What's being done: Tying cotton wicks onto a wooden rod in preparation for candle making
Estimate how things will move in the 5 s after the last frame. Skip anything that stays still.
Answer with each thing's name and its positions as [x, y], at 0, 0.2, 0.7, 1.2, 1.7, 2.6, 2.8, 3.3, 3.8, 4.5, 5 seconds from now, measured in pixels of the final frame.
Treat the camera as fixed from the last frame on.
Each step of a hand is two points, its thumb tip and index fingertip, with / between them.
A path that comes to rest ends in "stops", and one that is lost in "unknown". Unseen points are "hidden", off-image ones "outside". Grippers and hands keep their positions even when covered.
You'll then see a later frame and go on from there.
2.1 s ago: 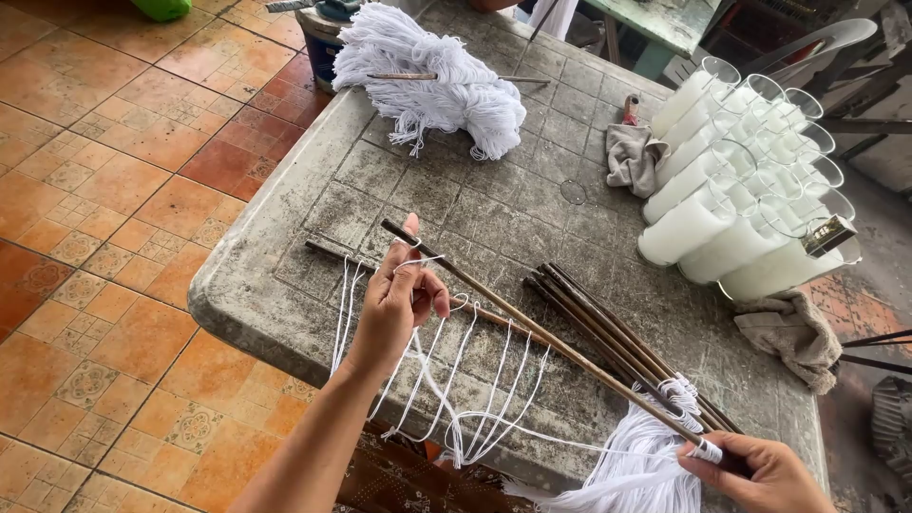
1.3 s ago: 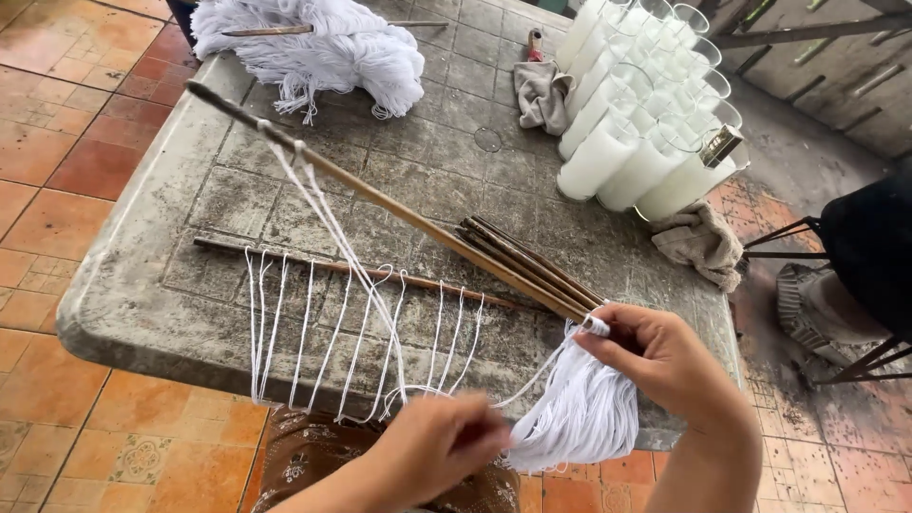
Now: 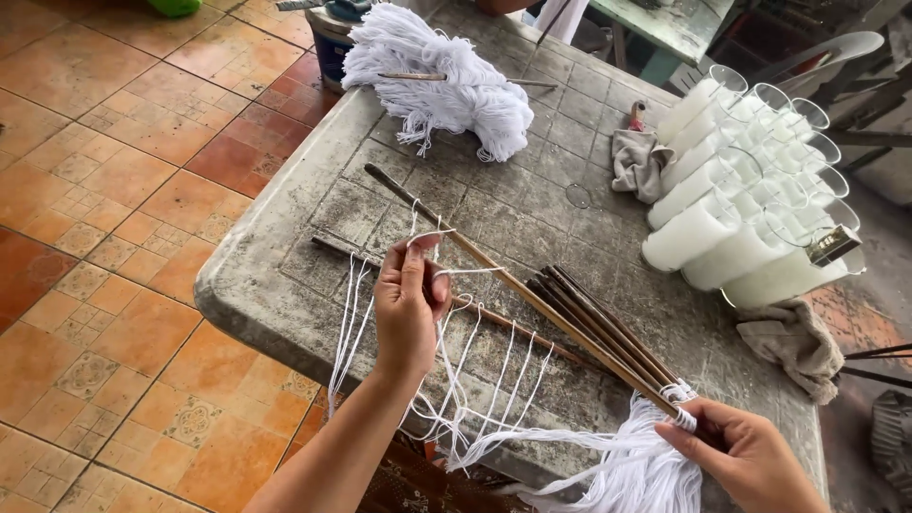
light brown wooden rod with white wicks: [534, 301] [547, 289] [556, 292] [517, 268] [497, 263] [510, 295] [511, 293] [476, 267] [507, 285] [490, 262] [485, 280]
left hand: [416, 254]/[438, 246] [464, 283]/[473, 261] [473, 305]/[481, 317] unknown
right hand: [665, 439]/[661, 436] [680, 431]/[679, 431] [682, 426]/[679, 430] [645, 413]/[648, 429] [624, 421]/[625, 427] [628, 425]/[624, 430] [628, 426]/[625, 431] [608, 411]/[614, 418] [629, 424]/[631, 428] [612, 405]/[621, 412] [606, 416]/[610, 421]

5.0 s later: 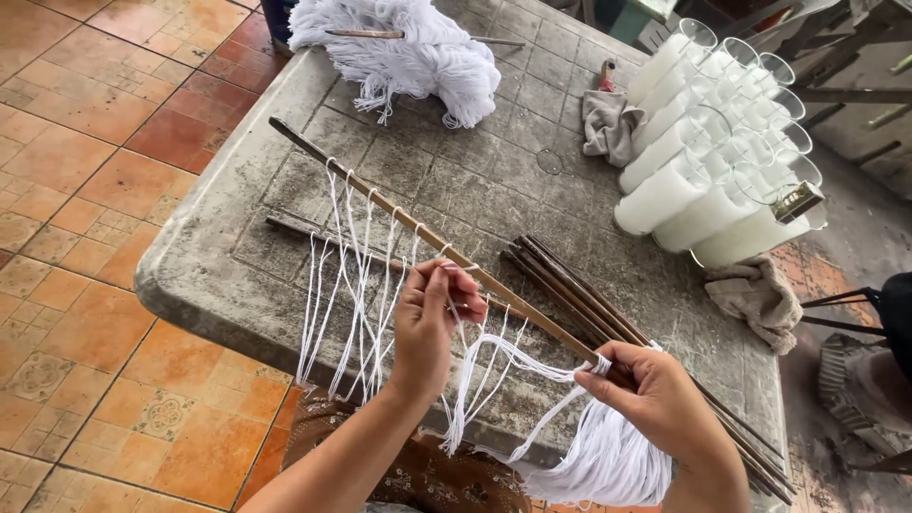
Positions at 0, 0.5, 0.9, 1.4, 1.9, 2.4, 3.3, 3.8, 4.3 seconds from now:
light brown wooden rod with white wicks: [450, 252] [469, 227] [445, 231] [455, 240] [446, 226] [445, 241] [455, 234] [450, 232] [449, 241]
left hand: [448, 280]/[463, 285] [482, 320]/[482, 287] [569, 378]/[568, 360] [461, 295]/[471, 295] [571, 370]/[570, 349] [542, 339]/[541, 352] [561, 362]/[558, 364] [575, 380]/[577, 361] [562, 374]/[567, 372]
right hand: [577, 383]/[582, 388] [584, 374]/[583, 368] [577, 376]/[585, 371] [581, 382]/[584, 385] [584, 376]/[584, 370] [581, 381]/[589, 380] [586, 381]/[600, 381] [585, 382]/[597, 381] [582, 383]/[593, 385]

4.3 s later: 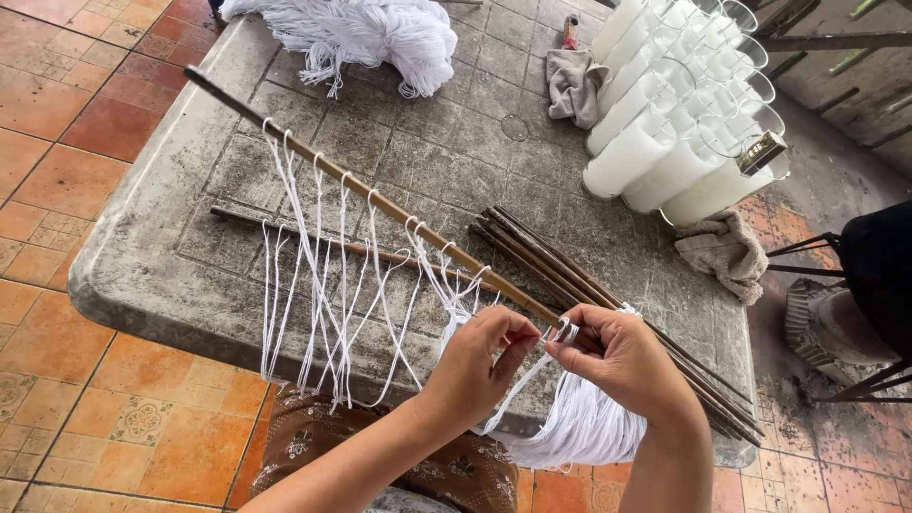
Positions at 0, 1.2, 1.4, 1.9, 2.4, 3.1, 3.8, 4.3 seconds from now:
light brown wooden rod with white wicks: [399, 215] [399, 208] [414, 211] [405, 185] [413, 182] [391, 179] [385, 191] [389, 193]
left hand: [527, 344]/[531, 341] [470, 317]/[471, 317] [471, 324]/[470, 308] [542, 338]/[541, 319] [524, 344]/[529, 333] [523, 329]/[537, 327] [539, 336]/[540, 344] [545, 348]/[545, 347]
right hand: [547, 350]/[558, 352] [537, 347]/[540, 324] [549, 335]/[548, 317] [554, 338]/[560, 326] [553, 330]/[559, 332] [557, 339]/[560, 328] [553, 332]/[555, 332] [552, 332]/[560, 337]

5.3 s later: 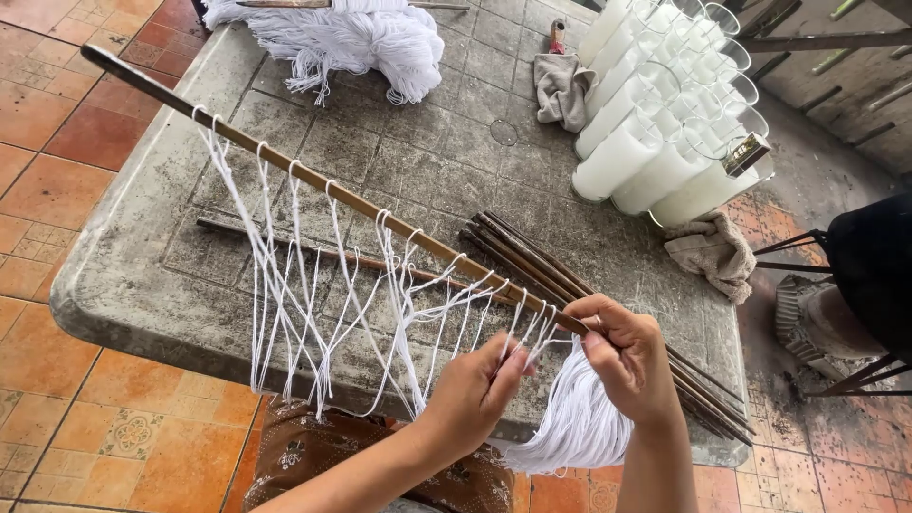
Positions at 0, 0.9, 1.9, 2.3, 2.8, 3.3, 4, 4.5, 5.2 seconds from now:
light brown wooden rod with white wicks: [356, 202] [208, 256] [285, 252] [289, 245] [285, 250] [237, 269] [142, 287] outside [49, 251]
left hand: [524, 363]/[528, 385] [473, 428]/[465, 335] [406, 381]/[362, 305] [361, 364]/[283, 294] [355, 368]/[296, 296] [321, 401]/[275, 346] [313, 468]/[296, 425] [343, 443]/[342, 447] [196, 335]/[207, 307]
right hand: [590, 337]/[565, 334] [505, 331]/[495, 340] [548, 326]/[529, 332] [552, 325]/[533, 331] [552, 326]/[532, 331] [520, 327]/[504, 335] [481, 344]/[465, 351] [534, 321]/[504, 315] [446, 333]/[428, 338]

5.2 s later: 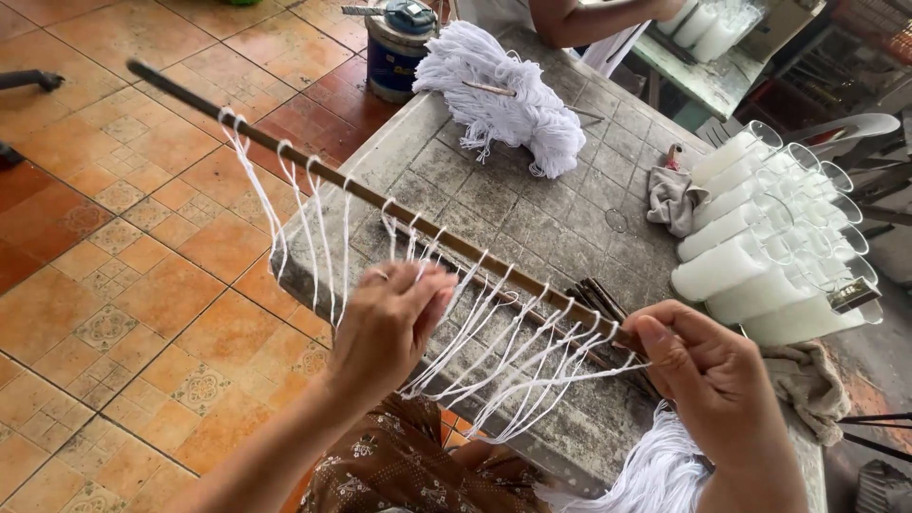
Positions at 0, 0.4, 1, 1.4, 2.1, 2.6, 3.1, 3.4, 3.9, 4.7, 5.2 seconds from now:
light brown wooden rod with white wicks: [399, 212] [419, 172] [419, 191] [339, 407] [501, 287] [495, 285] [494, 282] [492, 283] [503, 285] stops
dark wooden rod with white wicks: hidden hidden hidden hidden hidden hidden hidden hidden hidden [722, 385] [682, 323]
left hand: [444, 294]/[450, 279] [430, 460]/[426, 458] [470, 484]/[461, 484] [339, 481]/[368, 449] [459, 255]/[464, 252] [457, 251]/[463, 247] [550, 331]/[566, 310] [545, 318]/[553, 307] [574, 331]/[586, 316] [738, 417]/[757, 411] [668, 262]/[670, 247]
right hand: [647, 337]/[620, 342] [666, 318]/[640, 323] [728, 349]/[693, 366] [717, 428]/[694, 465] [608, 356]/[618, 351] [605, 356]/[607, 343] [603, 354]/[613, 337] [607, 358]/[612, 343] [631, 359]/[640, 342] [797, 481]/[802, 473] outside/[829, 464]

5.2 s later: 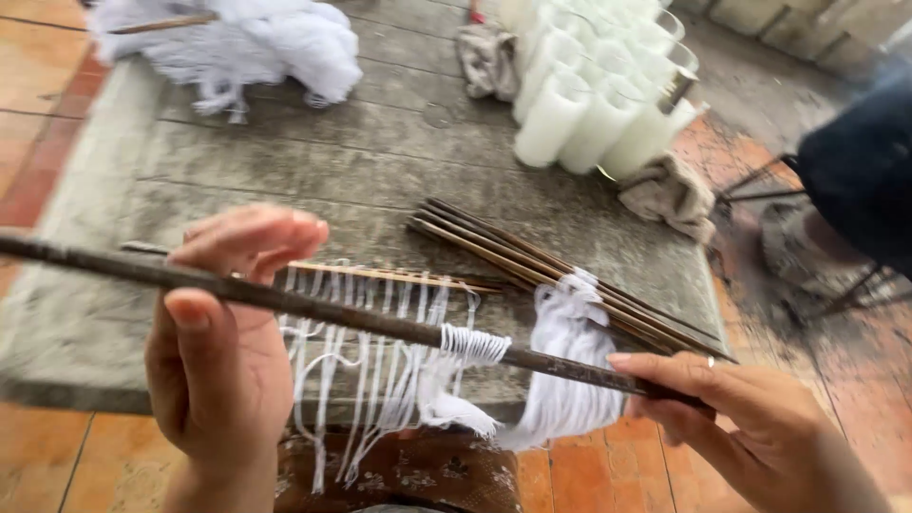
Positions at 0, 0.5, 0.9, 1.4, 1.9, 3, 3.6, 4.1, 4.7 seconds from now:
dark wooden rod with white wicks: [356, 319] [145, 160] [133, 207] [254, 174] [191, 238] [217, 286] [282, 274] [202, 231] [284, 278]
left hand: [182, 303]/[272, 231] [411, 493]/[445, 439] [393, 349]/[384, 318] [415, 349]/[424, 339] [264, 326]/[271, 310] [390, 345]/[395, 357] [109, 315]/[34, 294] [406, 360]/[413, 346] [99, 300]/[106, 279]
right hand: [658, 415]/[624, 365] [427, 299]/[410, 282] [417, 338]/[412, 317] [432, 329]/[434, 330] [435, 350]/[430, 350] [450, 373]/[450, 375] [471, 362]/[459, 357] [438, 351]/[453, 362] [462, 358]/[463, 363]

